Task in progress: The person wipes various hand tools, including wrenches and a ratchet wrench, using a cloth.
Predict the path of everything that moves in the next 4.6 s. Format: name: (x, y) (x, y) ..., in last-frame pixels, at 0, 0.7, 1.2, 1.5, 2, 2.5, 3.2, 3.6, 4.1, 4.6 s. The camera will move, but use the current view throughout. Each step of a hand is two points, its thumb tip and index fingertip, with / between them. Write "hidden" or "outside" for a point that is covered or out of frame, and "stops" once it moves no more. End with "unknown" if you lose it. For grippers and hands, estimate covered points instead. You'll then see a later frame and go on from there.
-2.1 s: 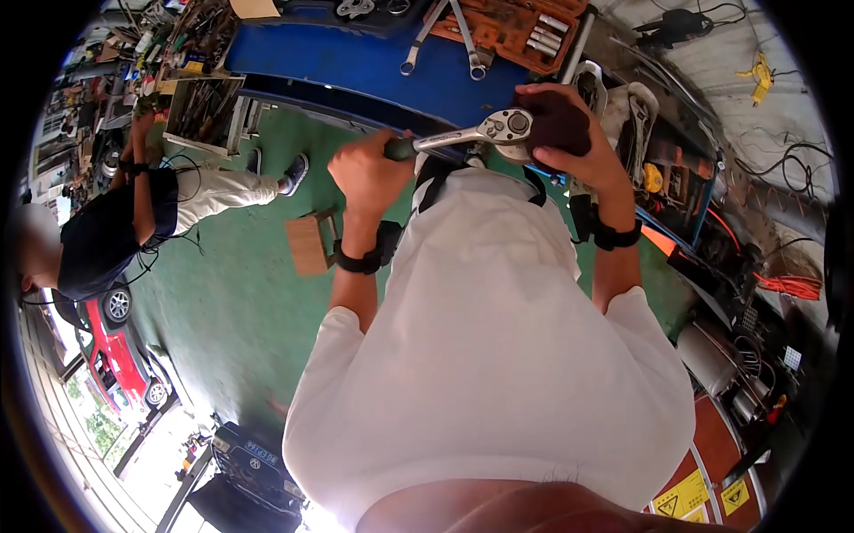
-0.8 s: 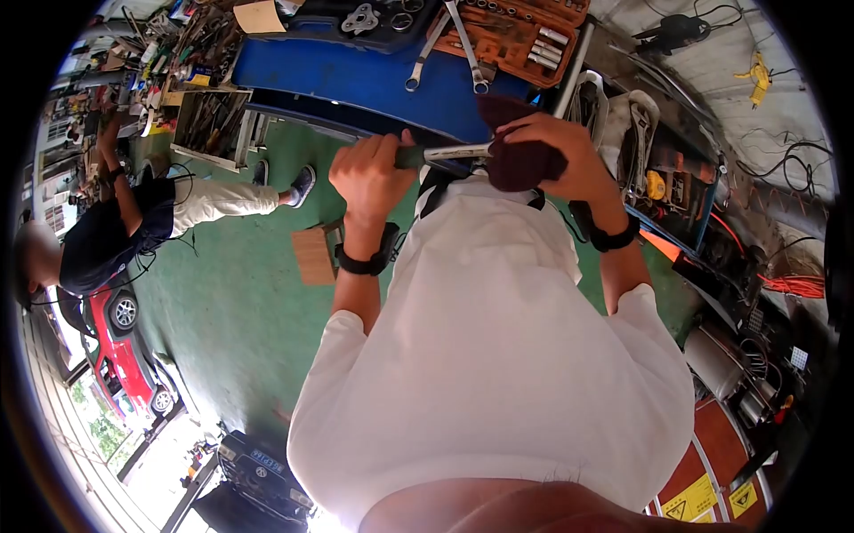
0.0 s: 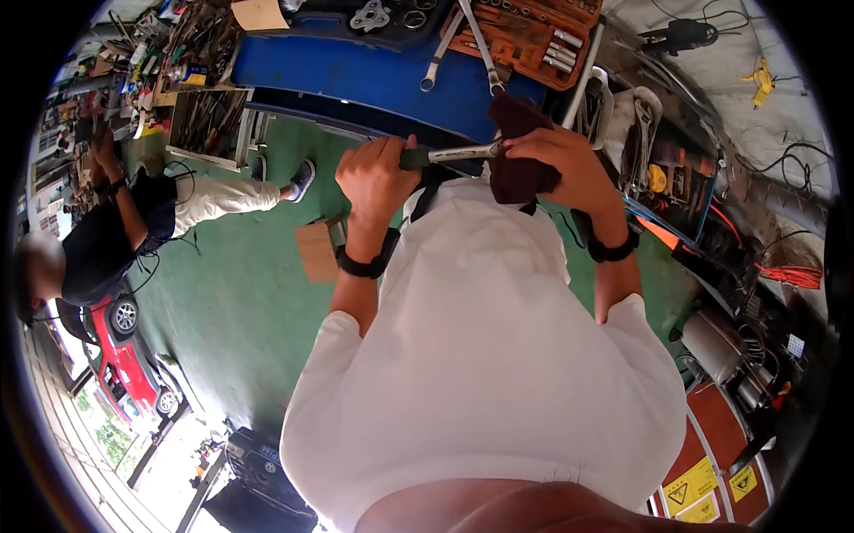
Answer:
green-handled ratchet wrench with socket: (466, 153) (371, 115) (391, 99) (404, 90) (322, 73) (347, 64) (345, 65) (345, 66) (333, 64) (333, 64)
maroon cloth: (520, 157) (465, 104) (444, 85) (507, 75) (556, 114) (572, 131) (597, 92) (592, 95) (606, 48) (604, 26)
left hand: (407, 139)/(396, 159) (328, 136)/(320, 152) (354, 113)/(341, 126) (362, 113)/(349, 117) (286, 94)/(280, 95) (308, 75)/(300, 72) (321, 70)/(308, 59) (324, 71)/(311, 57) (325, 77)/(302, 50) (315, 98)/(299, 82)
right hand: (535, 184)/(513, 153) (472, 127)/(458, 78) (468, 117)/(434, 88) (526, 101)/(512, 59) (558, 122)/(573, 96) (569, 128)/(598, 119) (579, 87)/(598, 91) (572, 94)/(600, 99) (595, 44)/(603, 47) (600, 32)/(613, 21)

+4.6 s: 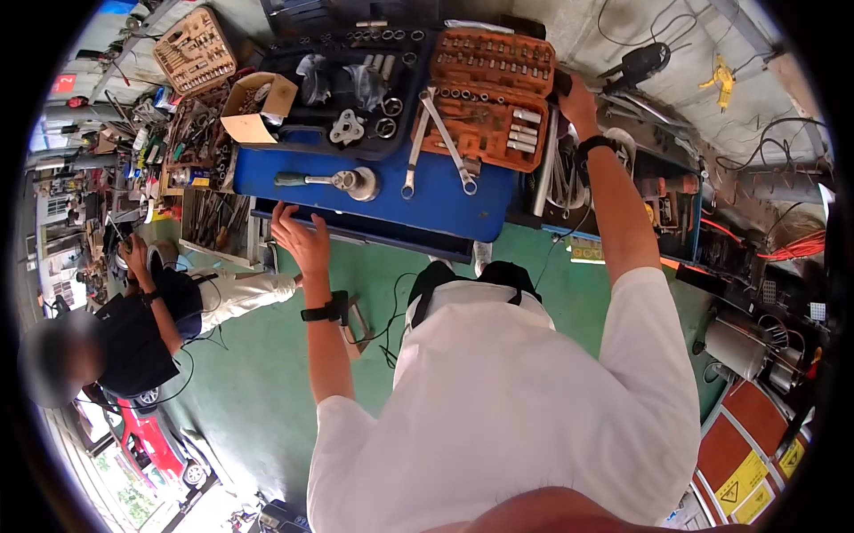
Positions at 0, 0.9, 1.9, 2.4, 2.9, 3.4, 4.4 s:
maroon cloth: (562, 84) (517, 230) (387, 238) (381, 232) (394, 261) (361, 272) (416, 285)
silver offset ring wrench: (448, 140) (448, 140) (444, 139) (452, 149) (456, 251) (427, 266) (373, 276)
left hand: (312, 216)/(295, 205) (476, 283)/(464, 233) (373, 252)/(372, 221) (353, 251)/(368, 211) (398, 278)/(372, 246) (374, 276)/(331, 271) (425, 303)/(389, 280)
right hand: (559, 92)/(569, 75) (515, 243)/(534, 215) (457, 180)/(468, 161) (471, 179)/(481, 175) (474, 267)/(486, 240) (457, 271)/(462, 252) (429, 312)/(423, 285)

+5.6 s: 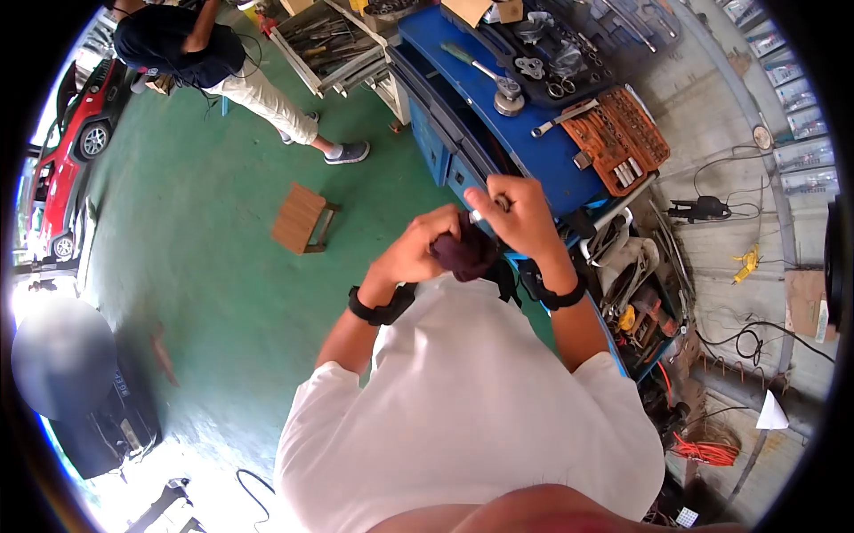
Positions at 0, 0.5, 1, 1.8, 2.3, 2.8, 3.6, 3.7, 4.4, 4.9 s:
maroon cloth: (464, 251) (409, 229) (368, 215) (296, 202) (414, 206) (338, 232) (406, 270) (401, 268) (406, 278) (415, 280)
silver offset ring wrench: (480, 213) (440, 233) (416, 258) (536, 211) (391, 210) (378, 261) (413, 247) (414, 254) (428, 238) (465, 252)
left hand: (449, 257)/(448, 236) (398, 239)/(398, 226) (373, 231)/(358, 236) (290, 212)/(277, 204) (391, 222)/(397, 185) (325, 235)/(350, 230) (440, 271)/(403, 239) (431, 276)/(396, 248) (429, 293)/(386, 265) (441, 280)/(386, 265)
right hand: (468, 195)/(501, 208) (464, 235)/(502, 240) (455, 296)/(488, 280) (589, 259)/(586, 265) (465, 228)/(460, 245) (411, 277)/(413, 269) (389, 242)/(419, 225) (400, 247)/(437, 227) (418, 207)/(458, 204) (480, 230)/(507, 218)

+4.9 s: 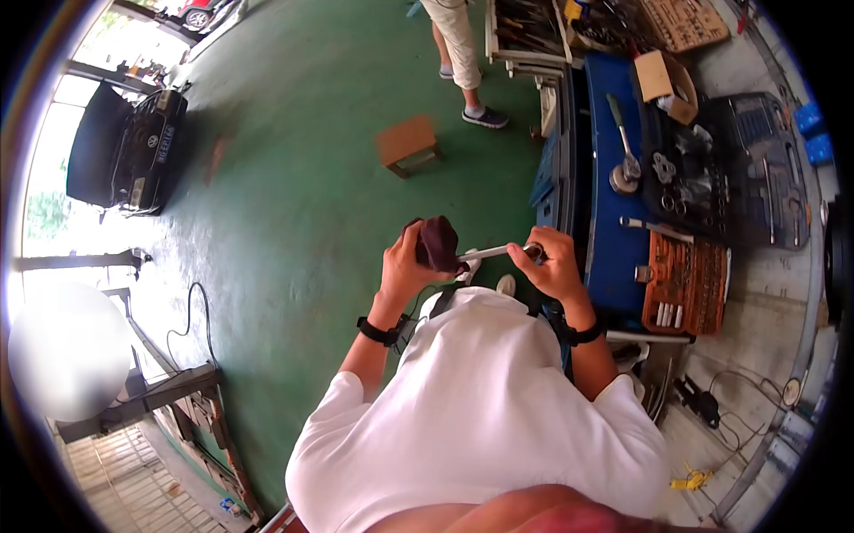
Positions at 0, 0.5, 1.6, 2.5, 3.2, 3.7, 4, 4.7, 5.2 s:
maroon cloth: (438, 245) (482, 228) (543, 161) (564, 299) (543, 240) (548, 243) (576, 249) (632, 292) (598, 318)
silver offset ring wrench: (486, 253) (539, 260) (600, 361) (568, 328) (578, 300) (574, 293) (589, 304) (636, 325) (631, 346)
left hand: (456, 262)/(427, 217) (493, 223)/(484, 208) (532, 130)/(557, 141) (544, 322)/(582, 304) (549, 219)/(565, 225) (555, 214)/(574, 217) (587, 218)/(597, 226) (645, 298)/(654, 262) (591, 339)/(606, 325)
right hand: (509, 246)/(537, 256) (578, 259)/(589, 280) (618, 379)/(613, 399) (583, 332)/(582, 348) (614, 325)/(603, 338) (596, 328)/(587, 333) (590, 335)/(592, 356) (628, 379)/(628, 386) (663, 367)/(656, 373)

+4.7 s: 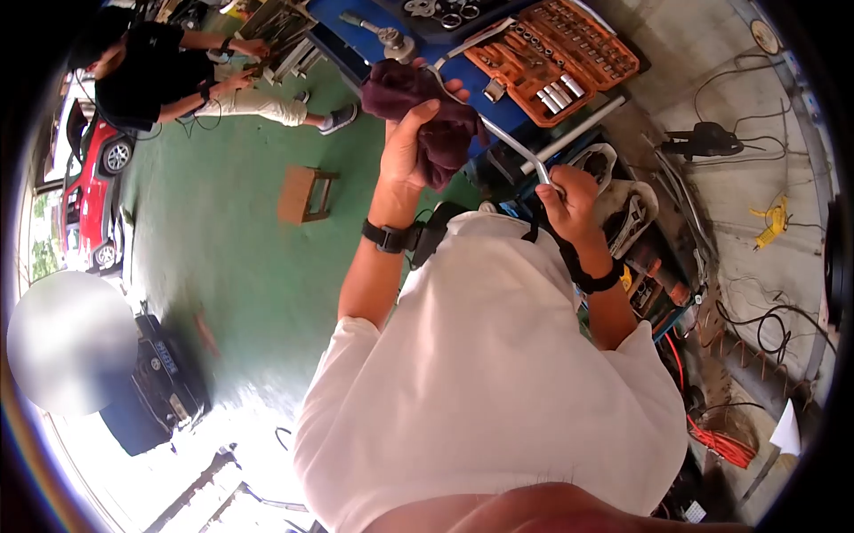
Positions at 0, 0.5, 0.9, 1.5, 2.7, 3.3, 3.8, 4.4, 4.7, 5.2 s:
maroon cloth: (424, 115) (470, 167) (465, 146) (474, 107) (348, 97) (387, 96) (365, 101) (353, 108) (366, 170) (343, 258)
silver offset ring wrench: (499, 133) (535, 154) (530, 115) (499, 65) (496, 68) stops
silver offset ring wrench: (474, 40) (474, 40) (474, 40) (474, 40) (474, 40) (474, 40) (464, 49) (464, 25) (428, 134) (388, 213)
left hand: (431, 104)/(419, 71) (481, 190)/(488, 165) (480, 172)/(474, 132) (478, 131)/(452, 77) (369, 96)/(346, 101) (397, 107)/(376, 83) (369, 102)/(367, 91) (368, 132)/(356, 85) (399, 197)/(347, 128) (359, 276)/(343, 230)
right hand: (531, 187)/(556, 193) (577, 137)/(582, 151) (484, 134)/(483, 132) (476, 75)/(470, 89) (475, 77)/(474, 83) (466, 50)/(455, 37) (451, 56)/(448, 47) (451, 15)/outside (397, 142)/(393, 131) (380, 209)/(376, 205)

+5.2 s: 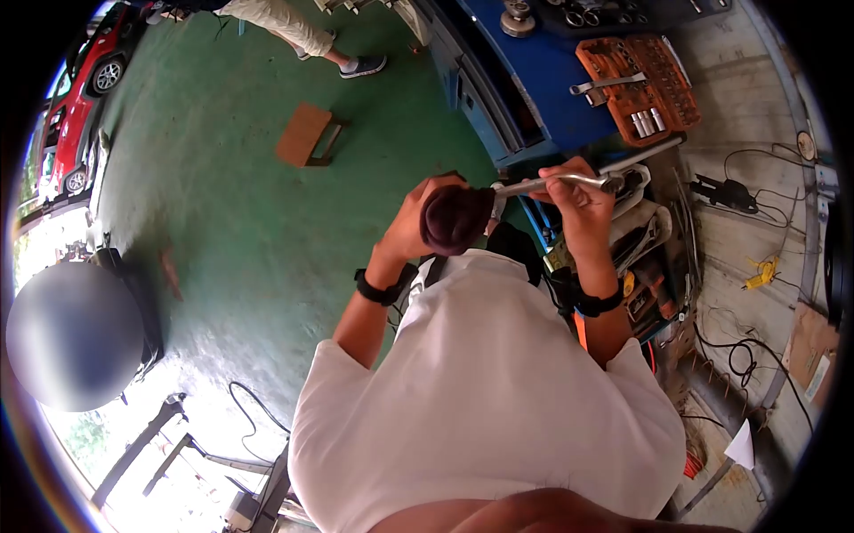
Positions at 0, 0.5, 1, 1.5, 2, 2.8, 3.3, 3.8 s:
maroon cloth: (455, 217) (361, 273) (354, 302) (313, 275) (294, 299) (308, 296) (305, 314) (302, 323)
silver offset ring wrench: (536, 185) (428, 235) (400, 278) (380, 284) (455, 272) (363, 278) (361, 285) (387, 281)
left hand: (469, 242)/(464, 187) (390, 292)/(388, 266) (359, 320)/(349, 286) (336, 282)/(324, 266) (312, 312)/(289, 281) (342, 290)/(318, 277) (328, 309)/(292, 281) (327, 321)/(295, 291)
right hand: (548, 182)/(542, 176) (420, 242)/(414, 236) (409, 284)/(406, 277) (388, 300)/(401, 292) (432, 320)/(438, 297) (379, 327)/(386, 309) (384, 327)/(383, 305) (414, 304)/(424, 299)

